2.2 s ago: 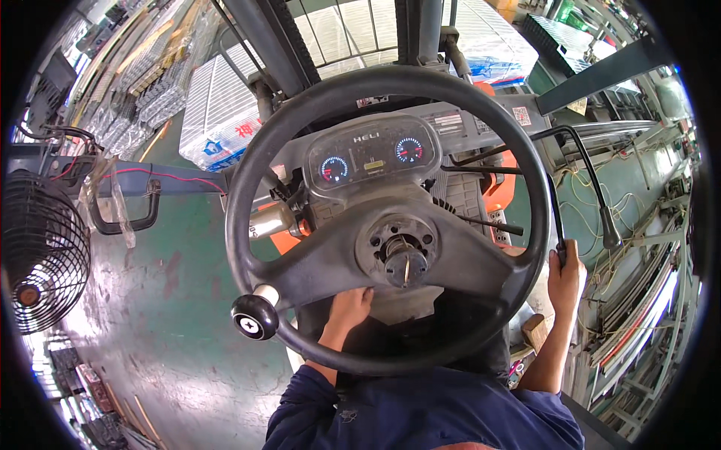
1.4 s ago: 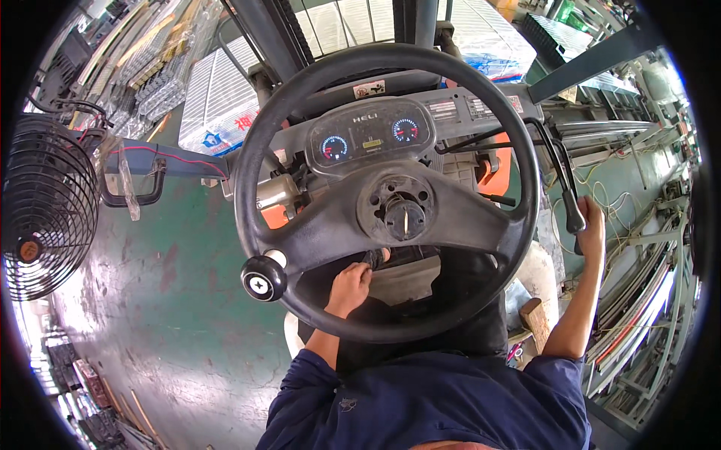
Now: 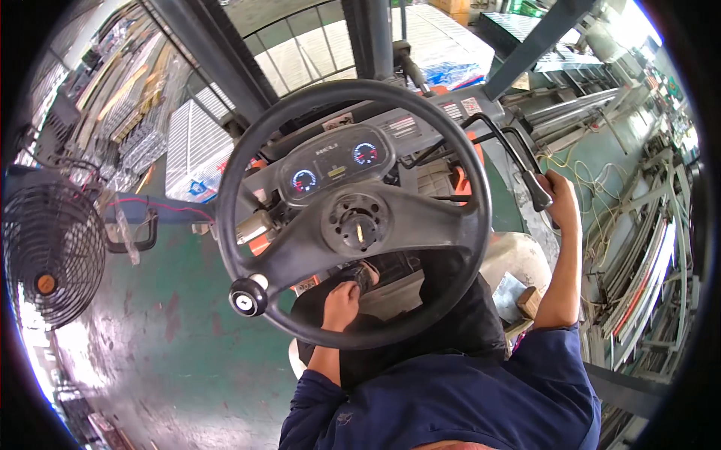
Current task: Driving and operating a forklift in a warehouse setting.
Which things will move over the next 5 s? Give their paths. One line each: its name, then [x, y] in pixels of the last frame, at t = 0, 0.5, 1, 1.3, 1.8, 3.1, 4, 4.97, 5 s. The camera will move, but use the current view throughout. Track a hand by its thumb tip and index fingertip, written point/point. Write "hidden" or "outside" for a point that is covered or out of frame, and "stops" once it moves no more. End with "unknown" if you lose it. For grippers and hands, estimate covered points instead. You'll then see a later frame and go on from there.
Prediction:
shorter black hydraulic lever: [525, 174] [525, 174] [525, 174] [511, 165] [492, 177] [496, 166] [470, 191] [458, 215] [458, 215]
longer black hydraulic lever: [537, 171] [536, 163] [493, 197] stops
left hand: [356, 287]/[356, 283] [357, 285]/[356, 282] [356, 285]/[355, 282] [358, 285]/[358, 282] [349, 285]/[348, 283] [332, 281]/[331, 277] [256, 224]/[255, 222] [254, 222]/[256, 229] [255, 222]/[256, 229]
right hand: [538, 175]/[546, 185] [537, 172]/[547, 183] [555, 156]/[556, 156] [512, 185]/[519, 164] [492, 201]/[505, 190] [501, 186]/[504, 169] [470, 205]/[475, 189] [456, 228]/[466, 223] [456, 228]/[466, 223]

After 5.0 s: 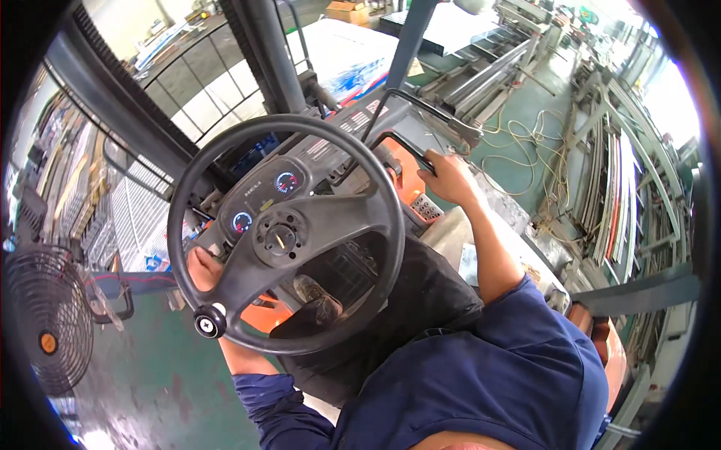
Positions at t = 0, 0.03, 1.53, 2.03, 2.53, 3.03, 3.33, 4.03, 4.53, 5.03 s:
black steering wheel with spinner knob: [284, 236] [284, 236] [284, 236] [284, 236] [284, 236] [284, 236] [284, 236] [284, 236] [255, 283] [265, 260]
shorter black hydraulic lever: [419, 157] [419, 158] [424, 160] [419, 163] [419, 164] [422, 160] [398, 198] stops
left hand: [199, 247]/[205, 254] [200, 246]/[205, 254] [205, 251]/[211, 260] [206, 252]/[213, 262] [211, 252]/[215, 259] [252, 282]/[247, 283] [276, 292]/[266, 291] [263, 283]/[263, 291] [261, 291]/[258, 292] [262, 288]/[257, 292]
right hand: [421, 172]/[431, 164] [422, 172]/[431, 164] [425, 174]/[431, 167] [422, 177]/[429, 169] [422, 178]/[430, 170] [429, 170]/[433, 158] [407, 124]/[406, 112] [276, 285]/[270, 276] [228, 337]/[201, 328] [182, 257]/[167, 244]

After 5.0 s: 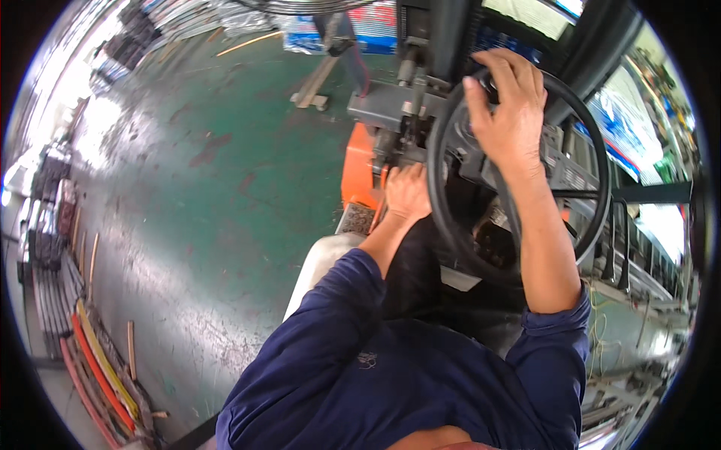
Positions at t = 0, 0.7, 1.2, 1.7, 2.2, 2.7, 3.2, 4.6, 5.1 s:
black steering wheel with spinner knob: [522, 178] [509, 195] [516, 198] [533, 200] [524, 198] [514, 194] [513, 200] hidden outside
left hand: [437, 180]/[428, 177] [438, 185]/[430, 184] [436, 186]/[426, 186] [436, 188]/[431, 172] [445, 185]/[437, 186] [427, 188]/[419, 186] [401, 194]/[393, 192] [353, 100]/[349, 102] [298, 61]/[297, 66]
right hand: [469, 84]/[476, 61] [439, 164]/[440, 156] [432, 164]/[436, 156] [430, 170]/[436, 159] [451, 147]/[453, 139] [506, 77]/[512, 72] [609, 153]/[612, 150] unknown

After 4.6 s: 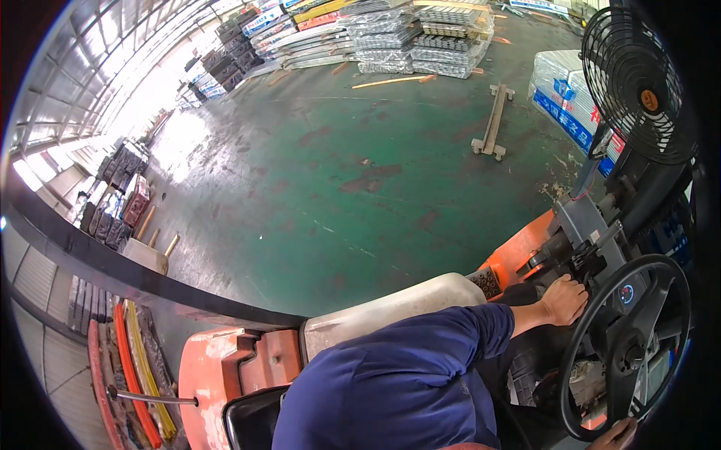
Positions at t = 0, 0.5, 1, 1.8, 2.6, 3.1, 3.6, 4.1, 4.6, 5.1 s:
black steering wheel with spinner knob: hidden [632, 294] [629, 321] [623, 307] [629, 346] [613, 319] [611, 265] [602, 280] [536, 232] [298, 159]
left hand: [582, 305]/[578, 301] [565, 261]/[558, 257] [562, 259]/[555, 252] [575, 261]/[570, 255] [599, 308]/[595, 304] [588, 282]/[583, 277] [567, 241]/[568, 238] [554, 231]/[552, 228] [510, 200]/[506, 197] [385, 167]/[381, 166]

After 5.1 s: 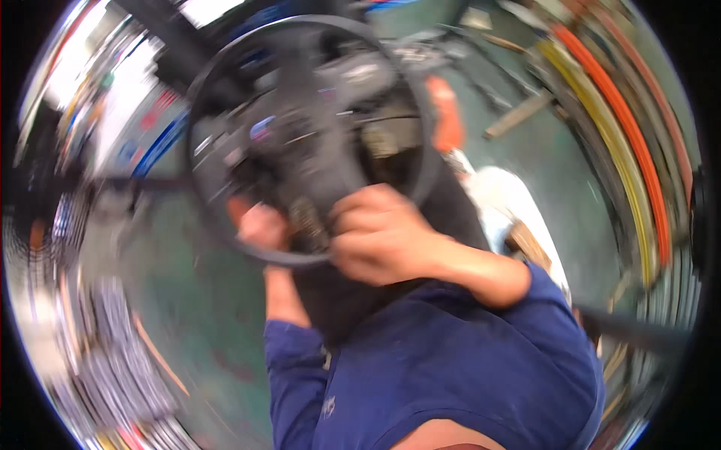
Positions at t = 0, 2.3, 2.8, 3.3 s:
black steering wheel with spinner knob: [306, 141] hidden outside hidden
left hand: [270, 201]/[270, 211] [235, 363]/[234, 364] outside outside

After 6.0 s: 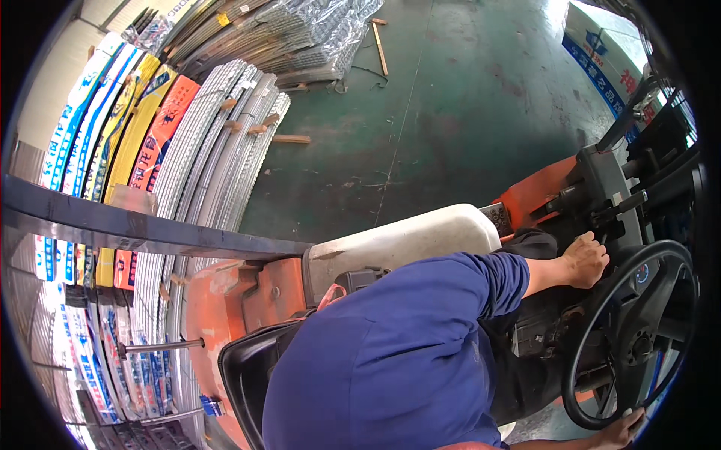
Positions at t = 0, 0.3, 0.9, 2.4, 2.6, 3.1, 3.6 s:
black steering wheel with spinner knob: hidden [631, 300] [636, 251] [616, 136] [600, 135] [580, 130] [579, 101]
left hand: [599, 268]/[597, 266] [582, 220]/[580, 218] [558, 145]/[551, 145] [565, 129]/[570, 122] [542, 130]/[549, 121] [491, 138]/[499, 130] [515, 90]/[521, 81]

